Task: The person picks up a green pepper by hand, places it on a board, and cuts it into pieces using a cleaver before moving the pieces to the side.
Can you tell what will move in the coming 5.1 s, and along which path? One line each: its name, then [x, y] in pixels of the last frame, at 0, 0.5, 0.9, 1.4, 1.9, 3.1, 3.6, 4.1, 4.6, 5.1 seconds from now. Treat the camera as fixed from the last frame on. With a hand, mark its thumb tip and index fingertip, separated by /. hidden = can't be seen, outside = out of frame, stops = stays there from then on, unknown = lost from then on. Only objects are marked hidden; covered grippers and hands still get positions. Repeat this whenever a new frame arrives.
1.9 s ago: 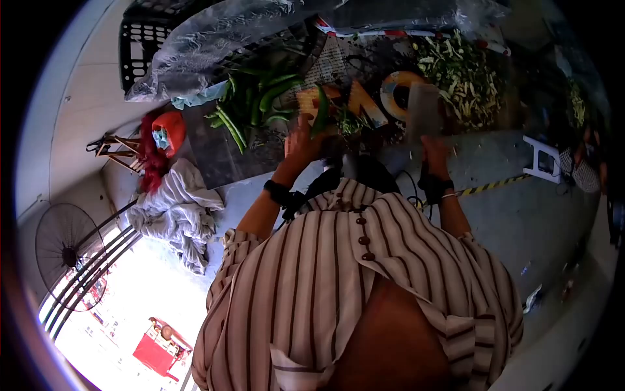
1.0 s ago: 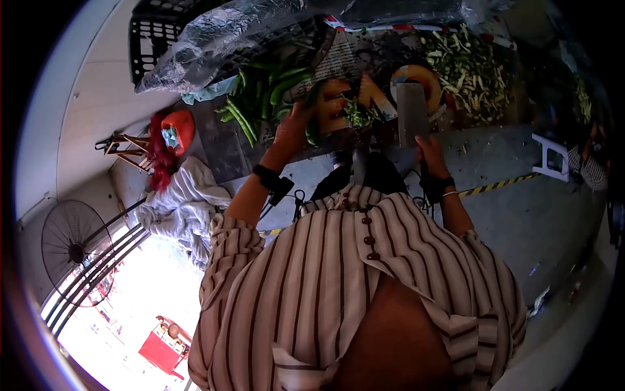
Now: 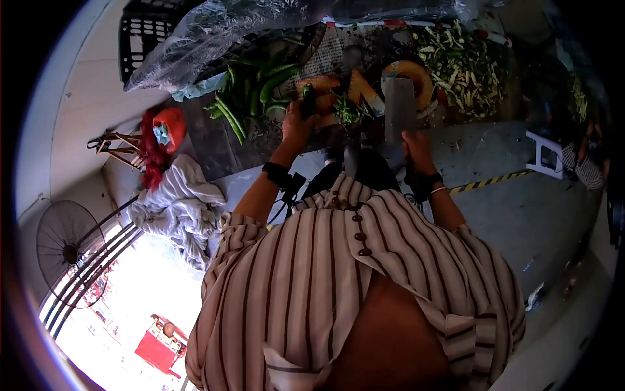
steel cleaver with reddish handle: [399, 111] [375, 113] [378, 109] [438, 84] [477, 40] [392, 82] [385, 93] [388, 90] stops
long green pepper: [308, 102] [337, 104] [354, 96] [436, 57] [371, 35] [277, 116] [277, 118] [291, 108] [293, 111] [293, 113]
bunch of green pepper stems: [351, 110] [351, 108] [365, 100] [447, 61] hidden hidden hidden hidden hidden hidden
left hand: [317, 115]/[302, 102] [342, 119]/[328, 109] [357, 116]/[346, 100] [433, 78]/[423, 57] [366, 52]/[362, 28] [280, 130]/[271, 118] [285, 128]/[272, 118] [292, 118]/[282, 107] [294, 121]/[286, 110] [295, 121]/[286, 112]
right hand: [403, 132]/[407, 143] [377, 134]/[383, 144] [374, 135]/[380, 145] [444, 100]/[441, 109] [484, 65]/[481, 69] [401, 103]/[405, 108] [395, 108]/[397, 110] [396, 104]/[399, 106] stops

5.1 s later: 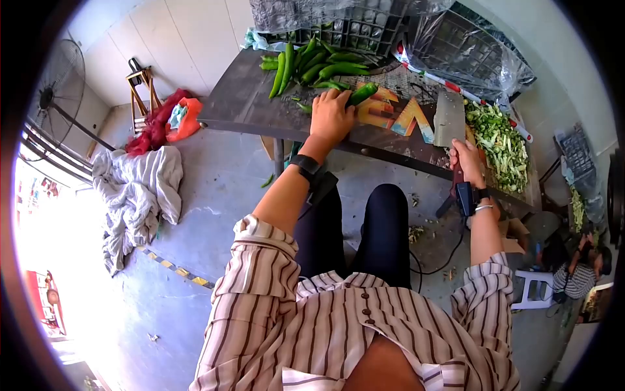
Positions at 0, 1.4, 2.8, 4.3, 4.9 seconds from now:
long green pepper: [355, 98] [406, 140] hidden [401, 92] [414, 85]
left hand: [352, 107]/[350, 93] [385, 154]/[391, 137] unknown

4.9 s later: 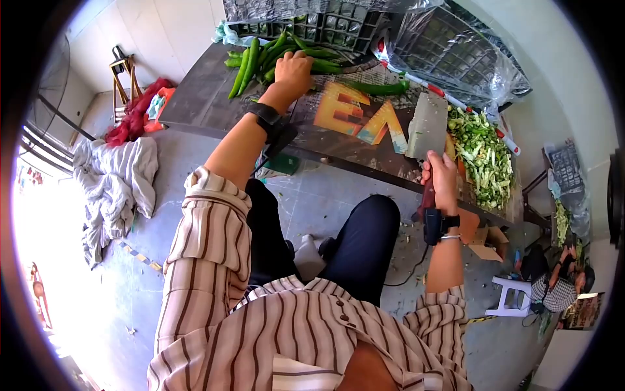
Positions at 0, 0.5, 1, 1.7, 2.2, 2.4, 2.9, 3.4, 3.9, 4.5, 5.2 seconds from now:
steel cleaver with reddish handle: [428, 130] [428, 130] [428, 130] [428, 130] [430, 134] [436, 133] [398, 132] [393, 129] [389, 130] [383, 124] [384, 136]
long green pepper: [316, 65] [348, 86] [362, 117] [365, 135] [356, 148] [358, 146] [359, 143] [358, 142] stops
left hand: [304, 72]/[312, 61] [336, 88]/[339, 77] [360, 116]/[357, 101] [360, 139]/[372, 122] [364, 159]/[366, 138] [368, 154]/[368, 140] [368, 153]/[369, 146] stops
right hand: [431, 152]/[429, 157] [431, 152]/[428, 157] [430, 151]/[429, 157] [431, 150]/[429, 157] [433, 152]/[430, 157] [439, 157]/[439, 154] [414, 164]/[420, 124] [413, 162]/[413, 120] [411, 160]/[408, 119] [411, 151]/[400, 116] [408, 165]/[402, 127]

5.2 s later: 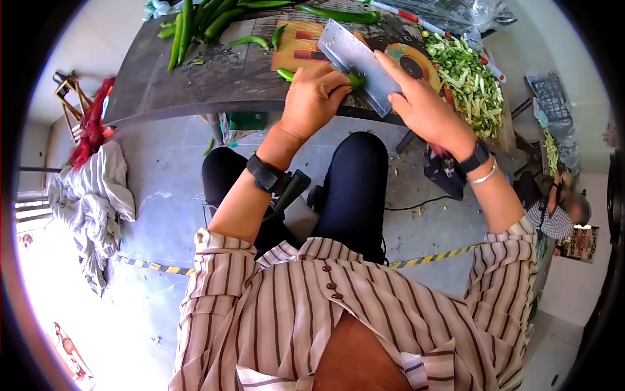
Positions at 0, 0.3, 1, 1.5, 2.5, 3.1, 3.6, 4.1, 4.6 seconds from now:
steel cleaver with reddish handle: [360, 67] [422, 85] [427, 106] [407, 121] [344, 154] [336, 159] [335, 155] [334, 151] [338, 145]
long green pepper: [324, 79] [327, 79] [330, 123] [301, 163] [306, 173] [302, 168] [306, 167] [310, 163] [308, 156]
left hand: [346, 89]/[345, 82] [346, 90]/[344, 82] [336, 136]/[333, 113] [317, 171]/[315, 164] [313, 180]/[314, 173] [312, 177]/[309, 169] [317, 174]/[311, 168] [320, 170]/[313, 165] [311, 163]/[317, 151]
right hand: [394, 97]/[380, 56] [439, 115]/[440, 82] [441, 135]/[441, 111] [407, 155]/[409, 162] [362, 189]/[364, 198] [356, 193]/[359, 202] [354, 190]/[357, 198] [352, 187]/[357, 193] [359, 177]/[360, 185]

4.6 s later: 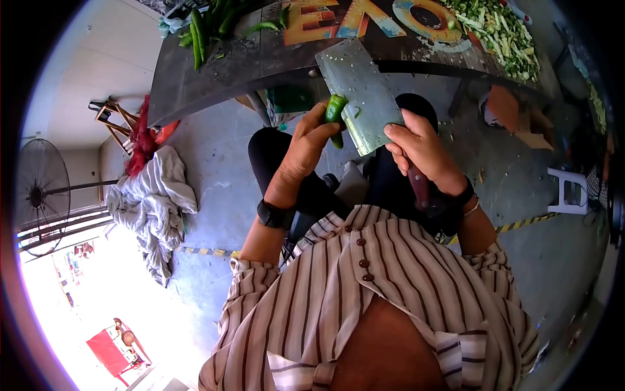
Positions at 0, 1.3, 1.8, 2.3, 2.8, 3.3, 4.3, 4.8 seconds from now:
steel cleaver with reddish handle: [359, 99] [363, 103] [360, 108] [361, 112] [358, 120] stops
long green pepper: [335, 115] [335, 115] [337, 115] [337, 120] [341, 118] [336, 110] [342, 103] [341, 102]
left hand: [337, 121]/[344, 110] [327, 115]/[339, 126] [327, 115]/[342, 119] [327, 128]/[340, 130] [329, 125]/[339, 133] [319, 119]/[332, 115] [322, 120]/[329, 130] [308, 112]/[326, 113]
right hand: [387, 128]/[392, 137] [395, 131]/[400, 138] [390, 136]/[396, 142] [391, 136]/[393, 141] [388, 145]/[396, 151] [387, 137]/[395, 142] stops

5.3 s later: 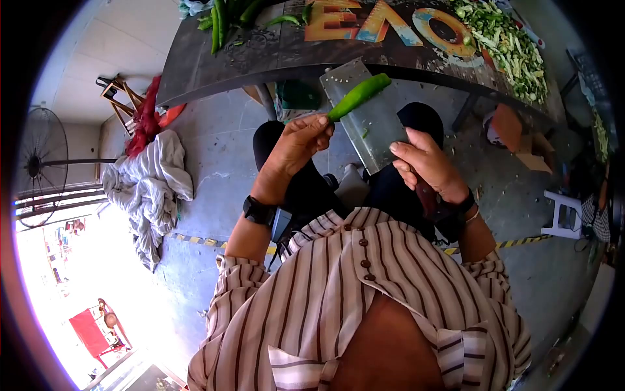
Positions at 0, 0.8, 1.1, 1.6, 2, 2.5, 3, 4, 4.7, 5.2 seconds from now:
steel cleaver with reddish handle: [364, 117] [365, 95] [374, 60] [370, 61] [370, 60] [368, 59] [357, 58] [451, 76] [444, 76] [442, 73]
long green pepper: [356, 97] [367, 66] [374, 31] [373, 34] [375, 32] [367, 35] [363, 35] [383, 50] [381, 46] [379, 42]
left hand: [322, 115]/[330, 127] [327, 84]/[331, 102] [340, 41]/[347, 52] [344, 45]/[343, 33] [345, 46]/[346, 36] [321, 54]/[320, 45] [321, 51]/[319, 44] [364, 43]/[365, 15] [367, 48]/[365, 38] [365, 51]/[372, 36]
right hand: [393, 144]/[403, 150] [396, 131]/[398, 137] [395, 85]/[395, 94] [381, 88]/[379, 89] [383, 85]/[381, 86] [386, 88]/[385, 88] [373, 84]/[371, 85] [460, 106]/[457, 109] [451, 107]/[449, 109] [448, 103]/[447, 104]

